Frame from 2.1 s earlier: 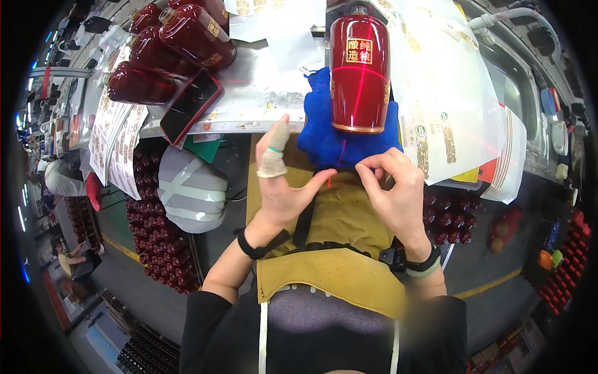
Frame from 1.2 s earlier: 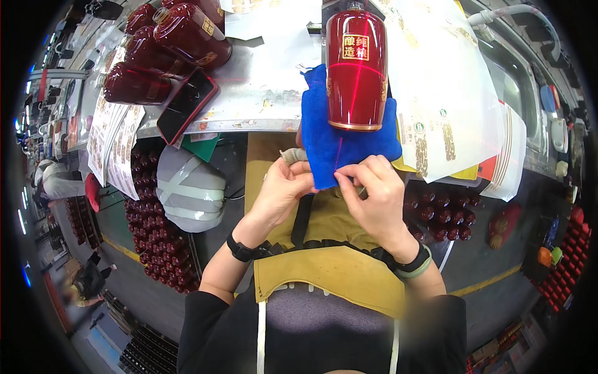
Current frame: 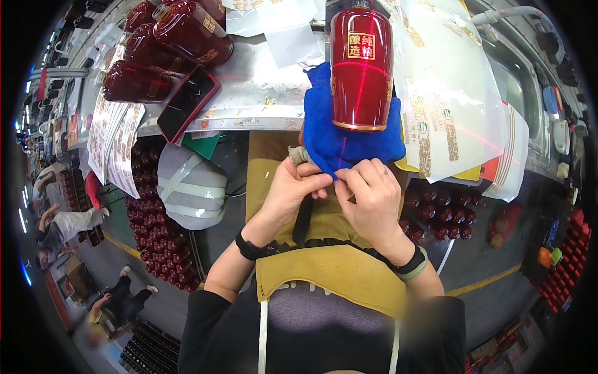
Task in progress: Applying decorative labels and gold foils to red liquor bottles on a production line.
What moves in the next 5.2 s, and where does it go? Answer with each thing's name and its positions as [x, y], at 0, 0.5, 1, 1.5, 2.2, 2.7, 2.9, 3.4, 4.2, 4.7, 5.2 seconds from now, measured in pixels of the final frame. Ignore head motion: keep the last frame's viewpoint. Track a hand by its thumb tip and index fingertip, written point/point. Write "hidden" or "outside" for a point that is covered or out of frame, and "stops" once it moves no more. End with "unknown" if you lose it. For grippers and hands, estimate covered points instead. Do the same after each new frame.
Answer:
blue cloth: [348, 145] [363, 146] stops
small dark scraper card: hidden hidden [418, 139] [409, 135] [414, 146] [382, 147] [380, 147] [379, 149] [379, 147] [384, 148] [386, 150]
left hand: [328, 180]/[327, 161] [327, 181]/[305, 163] [348, 134]/[353, 118] [341, 125]/[341, 114] [354, 135]/[355, 117] [350, 130]/[359, 88] [349, 125]/[344, 84] [340, 128]/[342, 90] [349, 127]/[352, 87] [328, 126]/[320, 89] [345, 103]/[311, 50]
right hand: [338, 180]/[345, 178] [400, 154]/[413, 162] [394, 125]/[401, 116] [392, 113]/[394, 120] [455, 117]/[413, 111] [387, 130]/[388, 122] [384, 127]/[386, 121] [387, 126]/[387, 121] [386, 126]/[387, 122] [392, 124]/[396, 121] [397, 129]/[399, 129]

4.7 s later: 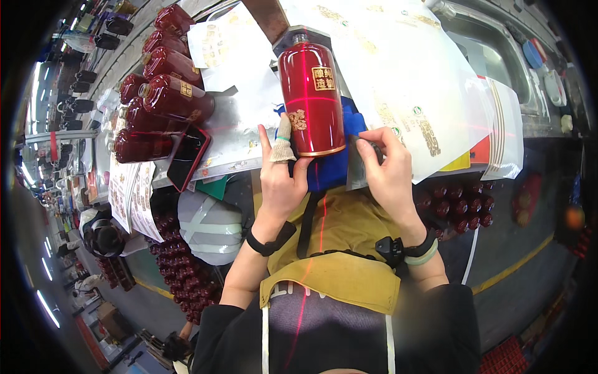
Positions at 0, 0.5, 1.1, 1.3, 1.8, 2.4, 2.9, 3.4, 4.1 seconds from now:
red liquor bottle with gold labels: [311, 96] [311, 96] [313, 95] [314, 96] [459, 228] [455, 258] hidden hidden hidden
red liquor bottle with gold labels: [142, 147] [142, 147] [142, 147] [142, 147] [142, 147] [142, 147] [142, 147] [148, 135] [155, 160]
small dark scraper card: [358, 163] [358, 164] [356, 164] [379, 141] [516, 220] hidden hidden hidden hidden
left hand: [305, 155]/[287, 125] [304, 134]/[269, 94] [296, 94]/[293, 74] [313, 81]/[310, 78] [444, 263]/[463, 181] [382, 198]/[388, 180] [174, 165]/[161, 155] [153, 128]/[121, 142] [148, 179]/[125, 146]
right hand: [360, 138]/[364, 134] [363, 142]/[366, 142] [356, 142]/[361, 140] [389, 125]/[382, 114] [500, 204]/[500, 201] [460, 259]/[460, 263] [473, 207]/[476, 200] [495, 176]/[497, 169] [424, 117]/[427, 90]

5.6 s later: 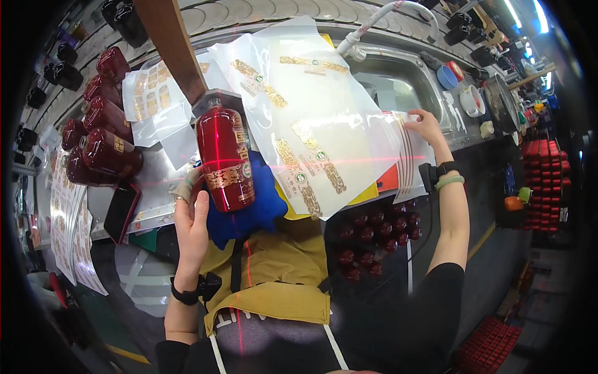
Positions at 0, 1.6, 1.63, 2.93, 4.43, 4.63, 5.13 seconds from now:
left hand: [201, 192]/[199, 168] [248, 204]/[204, 162] [246, 201]/[202, 161] [253, 211]/[209, 174] [232, 205]/[205, 168] stops
right hand: [406, 125]/[410, 115] [392, 85]/[390, 82] [396, 82]/[394, 80] [365, 153]/[365, 156] [256, 202]/[265, 201] stops

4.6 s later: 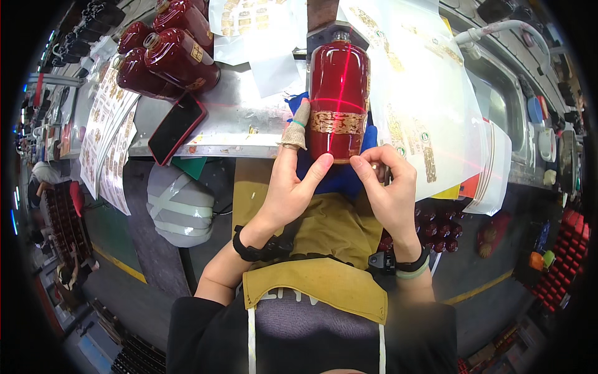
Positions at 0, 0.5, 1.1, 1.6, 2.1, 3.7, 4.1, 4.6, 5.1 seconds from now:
small dark scraper card: [382, 173] [381, 173] [382, 173] [380, 172] [391, 172] [400, 170] stops
left hand: [328, 157]/[303, 106] [323, 157]/[300, 108] [328, 157]/[302, 109] [314, 155]/[301, 114] [317, 158]/[326, 154] [317, 154]/[320, 150] [322, 160]/[329, 156] [313, 159]/[312, 150] [329, 155]/[331, 153]
right hand: [354, 161]/[362, 163] [353, 161]/[361, 164] [353, 162]/[361, 164] [351, 161]/[360, 164] [362, 162]/[370, 163] [370, 160]/[378, 161] [369, 157]/[378, 158] [367, 162]/[375, 164] [367, 160]/[374, 162]

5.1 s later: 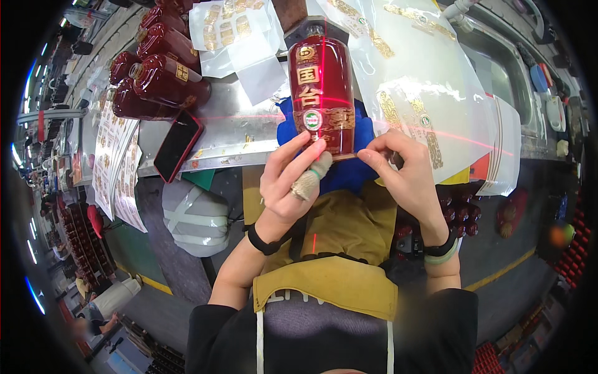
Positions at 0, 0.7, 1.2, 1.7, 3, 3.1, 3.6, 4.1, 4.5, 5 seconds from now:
small dark scraper card: [395, 160] [395, 159] [395, 160] [392, 161] [390, 159] [391, 159] [386, 161] [383, 160] [393, 151] [377, 152]
left hand: [324, 154]/[324, 152] [320, 158]/[328, 153] [317, 159]/[321, 154] [310, 154]/[309, 150] [311, 154]/[311, 148] [310, 158]/[312, 152] [314, 152]/[309, 146] [315, 159]/[321, 152] [315, 153]/[313, 150] [313, 155]/[312, 150]
right hand: [363, 155]/[372, 155] [362, 152]/[372, 153] [362, 155]/[371, 155] [358, 156]/[367, 156] [357, 154]/[366, 153] [356, 154]/[365, 153] [351, 155]/[362, 155] [349, 154]/[361, 154] [361, 143]/[369, 143] [343, 149]/[355, 146]

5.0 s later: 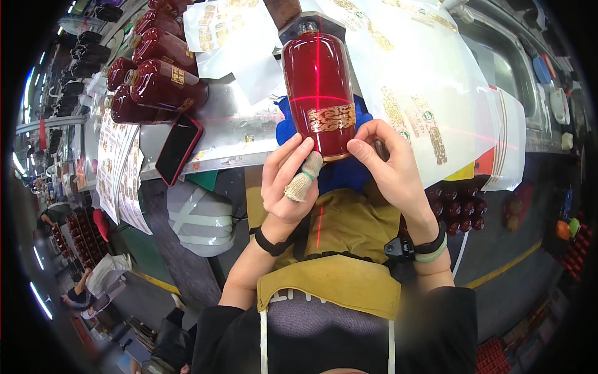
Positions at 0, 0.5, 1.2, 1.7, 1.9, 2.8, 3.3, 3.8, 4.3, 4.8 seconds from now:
red liquor bottle with gold labels: [319, 93] [320, 93] [326, 86] [335, 73] [320, 90] [309, 87] [311, 91] [316, 93] stops
small dark scraper card: [379, 150] [379, 151] [395, 131] [403, 121] [396, 130] [341, 166] [351, 170] stops
thin gold foil strip: [335, 157] [335, 157] hidden hidden hidden [304, 148] [310, 153] [321, 156] stops
left hand: [314, 154]/[312, 150] [314, 154]/[314, 150] [336, 163]/[327, 141] [366, 154]/[357, 137] [345, 160]/[340, 133] [298, 141]/[291, 124] [300, 149]/[296, 131] [312, 154]/[298, 134] [325, 156]/[315, 134] [321, 151]/[302, 123]
right hand: [344, 147]/[356, 143] [345, 149]/[355, 144] [372, 131]/[366, 137] [405, 117]/[397, 105] [403, 123]/[397, 110] [346, 146]/[349, 144] [353, 149]/[354, 146] [356, 149]/[357, 146] [359, 148]/[361, 144] [361, 151]/[364, 150]

